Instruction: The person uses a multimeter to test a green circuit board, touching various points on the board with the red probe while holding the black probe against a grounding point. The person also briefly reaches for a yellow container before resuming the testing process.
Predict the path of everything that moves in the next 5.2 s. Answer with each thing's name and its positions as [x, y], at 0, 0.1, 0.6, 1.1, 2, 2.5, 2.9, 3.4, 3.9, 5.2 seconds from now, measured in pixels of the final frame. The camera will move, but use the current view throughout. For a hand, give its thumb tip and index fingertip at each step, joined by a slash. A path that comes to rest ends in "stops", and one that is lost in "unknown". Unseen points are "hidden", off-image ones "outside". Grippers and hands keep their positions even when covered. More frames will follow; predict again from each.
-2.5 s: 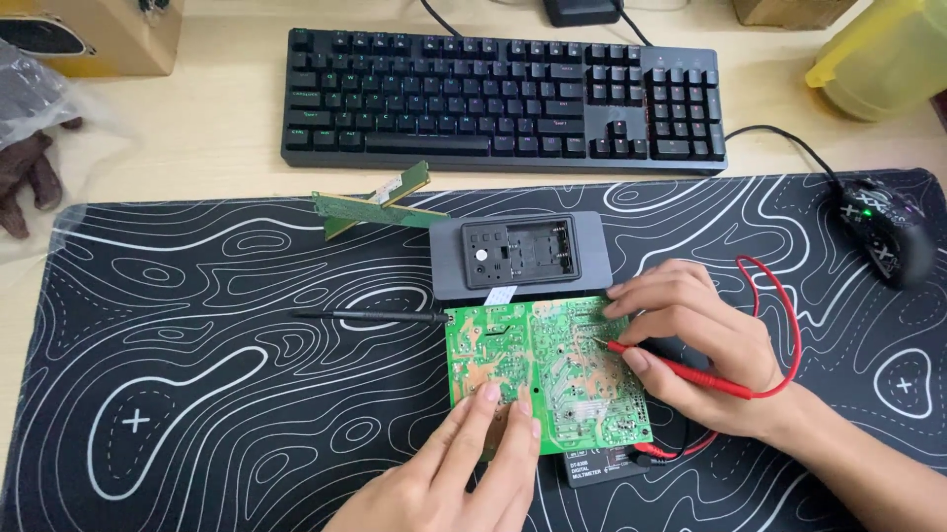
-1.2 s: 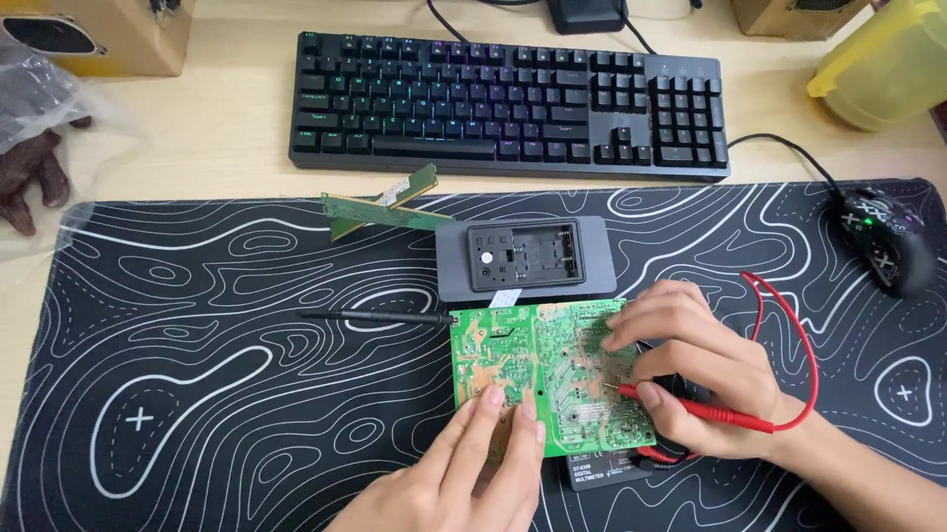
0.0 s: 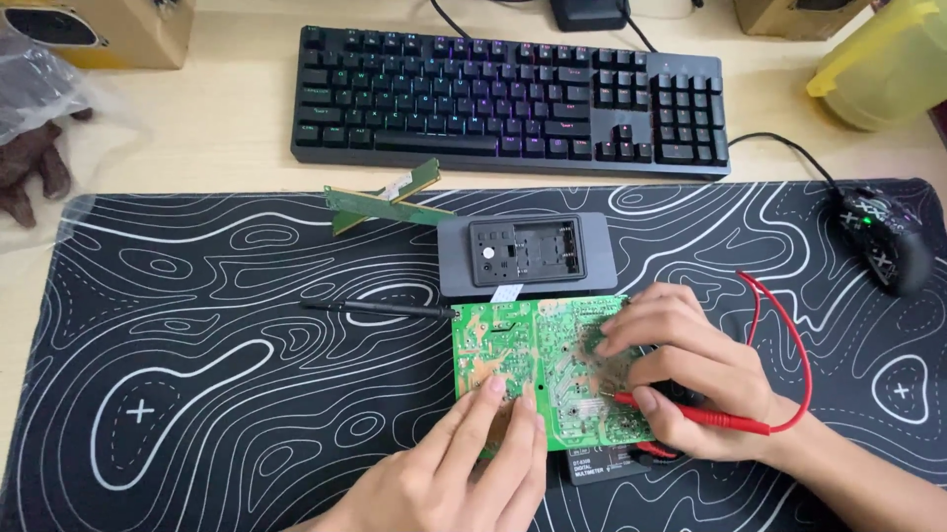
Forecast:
red multimeter probe: [695, 414] [695, 415] [698, 403] [704, 395] [700, 374] [701, 372] [694, 403] [692, 404] [687, 395] [678, 325]
left hand: [535, 437]/[533, 424] [532, 438]/[534, 422] [528, 450]/[532, 421] [533, 443]/[533, 421] [531, 435]/[532, 422] [526, 452]/[532, 418] [532, 450]/[532, 427] [535, 452]/[528, 428] [526, 466]/[532, 425] [504, 463]/[454, 449]
right hand: [642, 389]/[632, 397] [642, 385]/[632, 396] [648, 369]/[637, 385] [656, 361]/[647, 379] [656, 340]/[644, 353] [658, 338]/[644, 354] [644, 366]/[634, 377] [640, 367]/[636, 378] [637, 364]/[632, 370] [650, 331]/[636, 317]

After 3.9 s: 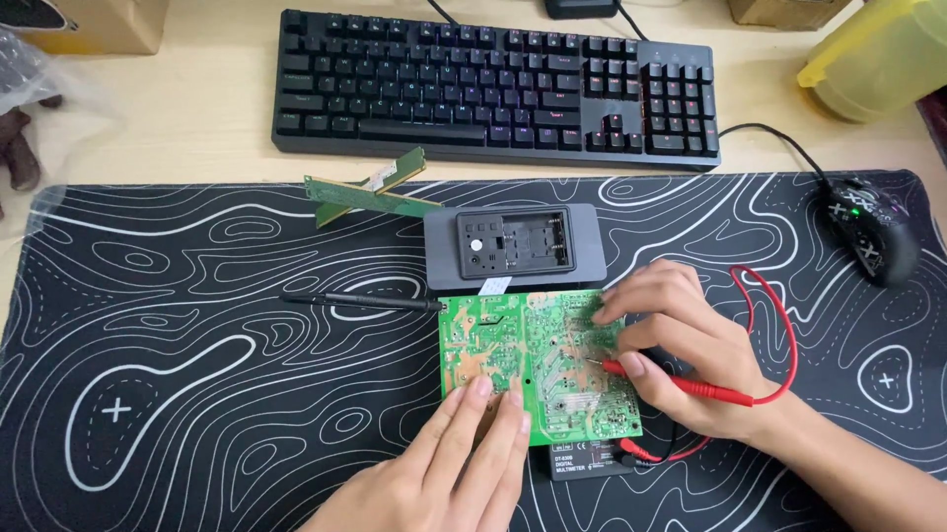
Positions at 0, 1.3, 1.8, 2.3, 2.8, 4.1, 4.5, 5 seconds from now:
red multimeter probe: [678, 384] [669, 314] [654, 335] [652, 347] [649, 342] [673, 342] stops
left hand: [517, 457]/[522, 416] [493, 455]/[442, 441] [450, 394]/[428, 429] [453, 399]/[432, 430] [451, 400]/[423, 428] [450, 393]/[419, 420] [448, 370]/[418, 414] [449, 371]/[410, 419]
right hand: [628, 354]/[623, 359] [641, 320]/[628, 307] [633, 336]/[618, 319] [632, 347]/[613, 330] [635, 348]/[618, 330] [657, 345]/[635, 325] [656, 346]/[637, 327] [661, 344]/[646, 328]

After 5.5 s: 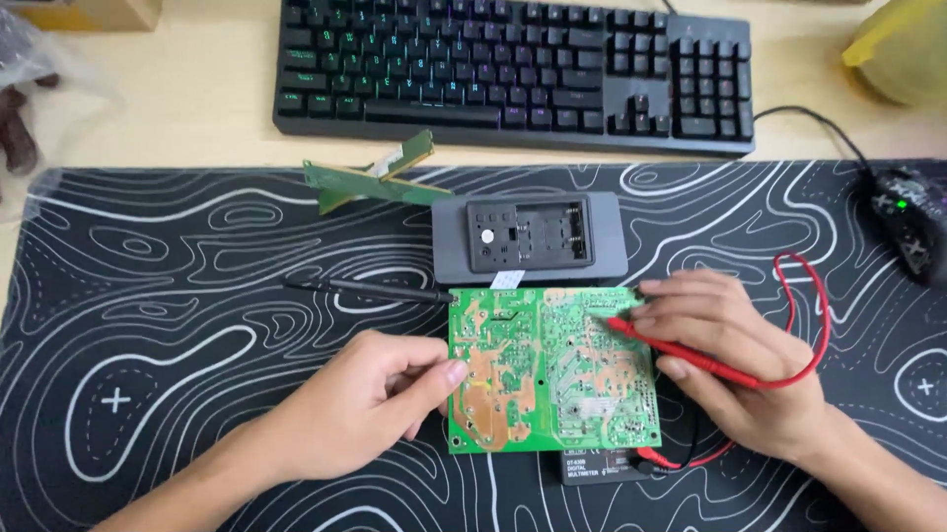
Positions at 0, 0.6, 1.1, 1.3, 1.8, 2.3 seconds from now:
red multimeter probe: [684, 353] [698, 347] [698, 351] [683, 352] [695, 348] [703, 348]
right hand: [666, 364]/[645, 330] [680, 352]/[661, 328] [677, 355]/[659, 330] [663, 361]/[646, 328] [675, 350]/[657, 331] [684, 347]/[666, 329]

